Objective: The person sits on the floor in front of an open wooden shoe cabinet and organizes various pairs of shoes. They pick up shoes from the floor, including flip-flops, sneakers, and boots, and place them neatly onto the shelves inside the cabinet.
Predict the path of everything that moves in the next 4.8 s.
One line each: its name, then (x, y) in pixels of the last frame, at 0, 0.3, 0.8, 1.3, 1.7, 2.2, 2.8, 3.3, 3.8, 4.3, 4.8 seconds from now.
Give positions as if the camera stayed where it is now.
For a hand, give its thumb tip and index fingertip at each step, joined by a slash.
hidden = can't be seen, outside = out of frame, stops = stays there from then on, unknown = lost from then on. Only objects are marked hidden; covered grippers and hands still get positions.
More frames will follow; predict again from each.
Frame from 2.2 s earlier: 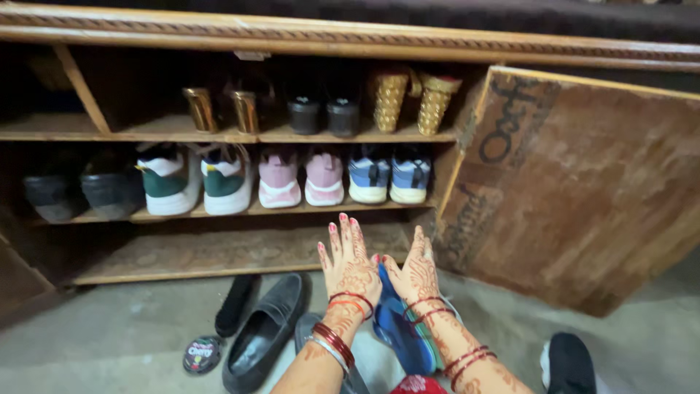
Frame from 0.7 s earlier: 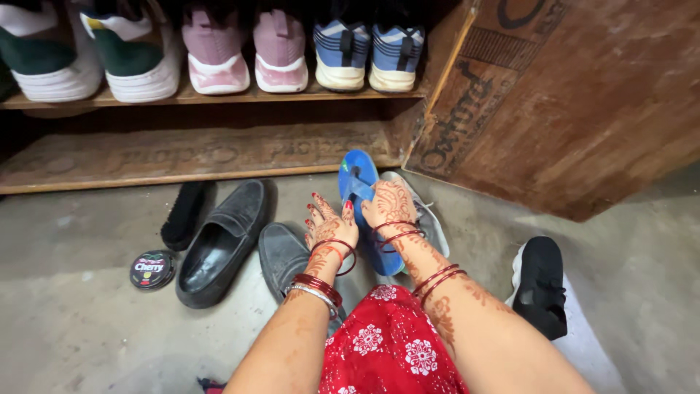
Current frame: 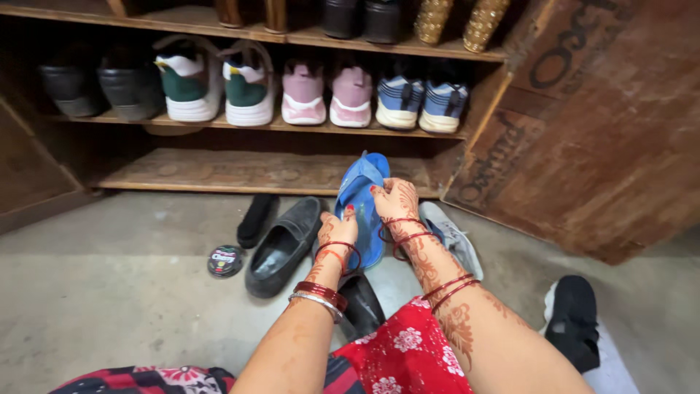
blue flip-flop: (363, 208) (344, 211) (343, 203) (357, 185) (375, 170) (384, 163) hidden hidden hidden (383, 144) (383, 144)
blue flip-flop with green sole: (400, 229) (400, 229) (400, 229) (400, 229) (400, 229) (400, 229) (400, 229) (400, 229) (400, 229) (400, 229) (412, 242)
left hand: (351, 208)/(328, 217) (332, 220)/(328, 226) (331, 213)/(325, 210) (343, 204)/(334, 197) (361, 189)/(352, 174) (375, 167)/(366, 158) (373, 179)/(366, 174) (369, 169)/(359, 157) (367, 179)/(360, 166) (370, 221)/(356, 202) (408, 235)/(382, 223)
right hand: (372, 188)/(381, 189) (355, 187)/(365, 188) (361, 208)/(367, 214) (369, 217)/(368, 210) (383, 189)/(382, 183) (385, 178)/(393, 166) (387, 162)/(392, 157) (381, 158)/(385, 156) (370, 182)/(368, 170) (379, 223)/(374, 212) (428, 249)/(433, 232)

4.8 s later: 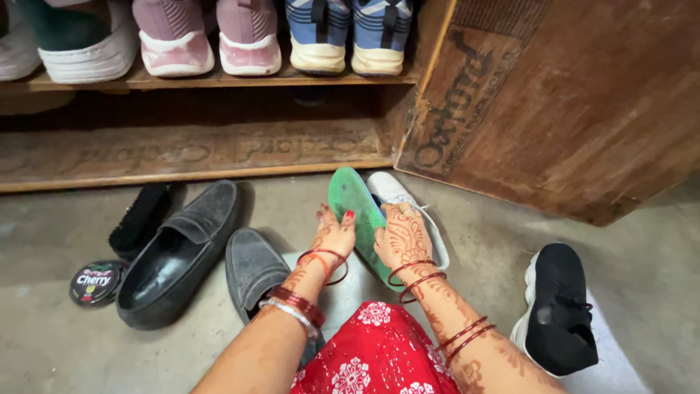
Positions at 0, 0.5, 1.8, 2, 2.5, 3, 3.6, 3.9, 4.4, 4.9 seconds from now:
blue flip-flop with green sole: (363, 221) (349, 234) (324, 207) (322, 193) (295, 152) (317, 125) (325, 118) (322, 111) (317, 109) (304, 100)
left hand: (354, 214)/(322, 203) (358, 207)/(335, 211) (309, 184)/(284, 170) (305, 171)/(280, 158) (269, 132)/(261, 129) (305, 134)/(279, 116) (314, 143)/(292, 111) (316, 138)/(296, 110) (303, 132)/(289, 113) (301, 133)/(284, 109)
right hand: (379, 230)/(383, 206) (355, 223)/(369, 206) (356, 192)/(366, 206) (359, 183)/(363, 201) (331, 171)/(317, 158) (329, 137)/(333, 126) (336, 123)/(342, 111) (322, 121)/(341, 103) (327, 123)/(334, 124) (318, 130)/(327, 128)

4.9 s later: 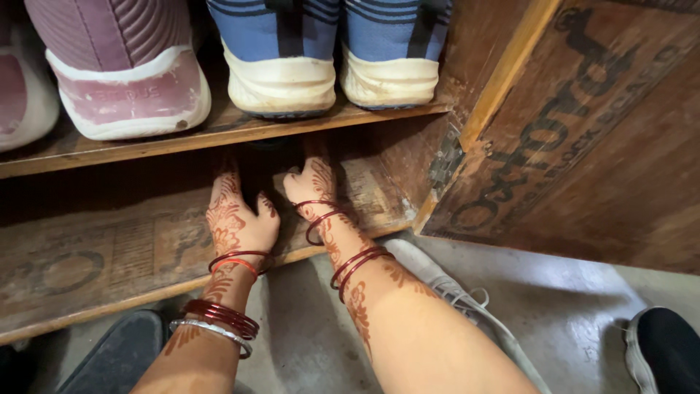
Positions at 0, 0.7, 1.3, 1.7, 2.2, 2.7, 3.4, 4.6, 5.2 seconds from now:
dark grey loafer: (118, 356) (118, 356) (118, 356) (118, 356) (118, 356) (118, 356) outside outside hidden
left hand: (265, 193)/(232, 158) (265, 238)/(252, 199) (193, 341)/(175, 270) outside unknown
right hand: (293, 172)/(306, 167) (279, 232)/(264, 198) (210, 340)/(199, 272) outside/(16, 384) unknown

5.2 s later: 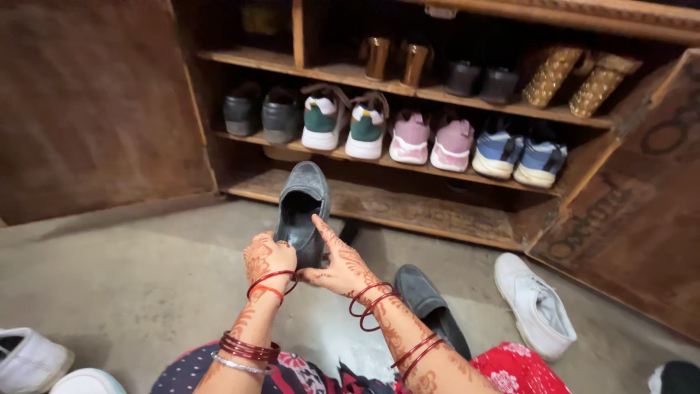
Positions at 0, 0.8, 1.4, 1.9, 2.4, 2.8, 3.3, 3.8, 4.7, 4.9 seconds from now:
dark grey loafer: (302, 213) (234, 152) (220, 91) (232, 57) (254, 34) (263, 39) (265, 41) (271, 41) stops
left hand: (282, 242)/(275, 241) (209, 183)/(201, 175) (193, 124)/(183, 112) (219, 67)/(201, 67) (241, 49)/(229, 35) (247, 46)/(245, 38) (253, 57)/(249, 47) (265, 69)/(228, 42) (419, 223)/(385, 195) (438, 252)/(404, 223)
right hand: (299, 278)/(317, 215) (225, 223)/(240, 147) (200, 158)/(208, 98) (212, 94)/(231, 61) (235, 52)/(257, 29) (246, 48)/(269, 27) (251, 57)/(279, 13) (274, 82)/(276, 38) (419, 227)/(459, 193) (443, 257)/(477, 225)

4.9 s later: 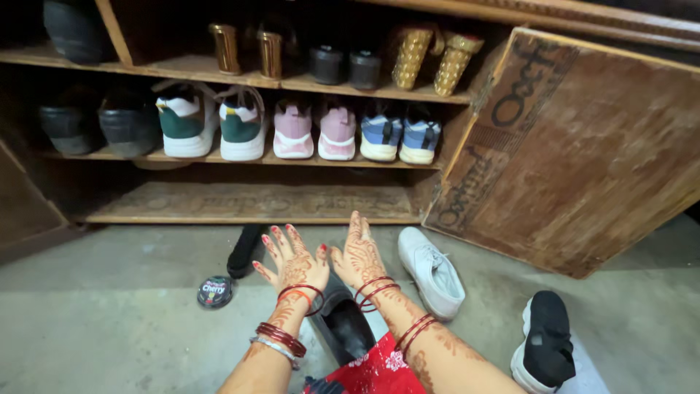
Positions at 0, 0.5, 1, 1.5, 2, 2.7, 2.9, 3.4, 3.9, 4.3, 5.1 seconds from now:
dark grey loafer: (77, 31) (77, 31) (77, 31) (77, 31) (77, 31) (77, 31) (77, 31) (77, 31) (77, 31) (77, 31) (48, 13)
dark grey loafer: (343, 323) (340, 291) (342, 297) (316, 290) (227, 269) outside outside outside outside outside outside
left hand: (325, 249)/(287, 225) (350, 317)/(305, 281) (336, 312)/(320, 305) (298, 287)/(287, 284) (214, 250)/(196, 248) outside outside outside outside outside outside
right hand: (334, 251)/(362, 212) (354, 304)/(359, 300) (360, 292)/(361, 285) (328, 272)/(335, 264) (250, 239)/(259, 228) outside outside outside outside outside outside

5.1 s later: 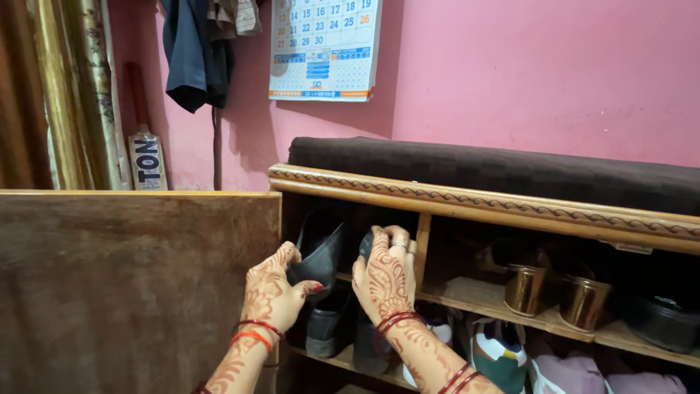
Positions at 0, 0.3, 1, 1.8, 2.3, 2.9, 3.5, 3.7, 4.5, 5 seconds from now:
dark grey loafer: (374, 245) (374, 246) (374, 248) (375, 246) (389, 249) stops
dark grey loafer: (318, 257) (333, 244) (337, 236) stops
left hand: (321, 284)/(297, 259) (333, 261)/(319, 239) (315, 252)/(317, 221) (322, 261)/(320, 211) (330, 262)/(311, 214) (345, 295)/(335, 241) (408, 327)/(359, 258) (417, 357)/(362, 270) outside unknown
right hand: (362, 260)/(377, 229) (361, 264)/(380, 229) (364, 264)/(379, 232) (368, 270)/(377, 226) (360, 278)/(373, 224) (375, 309)/(380, 245) (416, 342)/(400, 270) (434, 375)/(401, 290) outside unknown

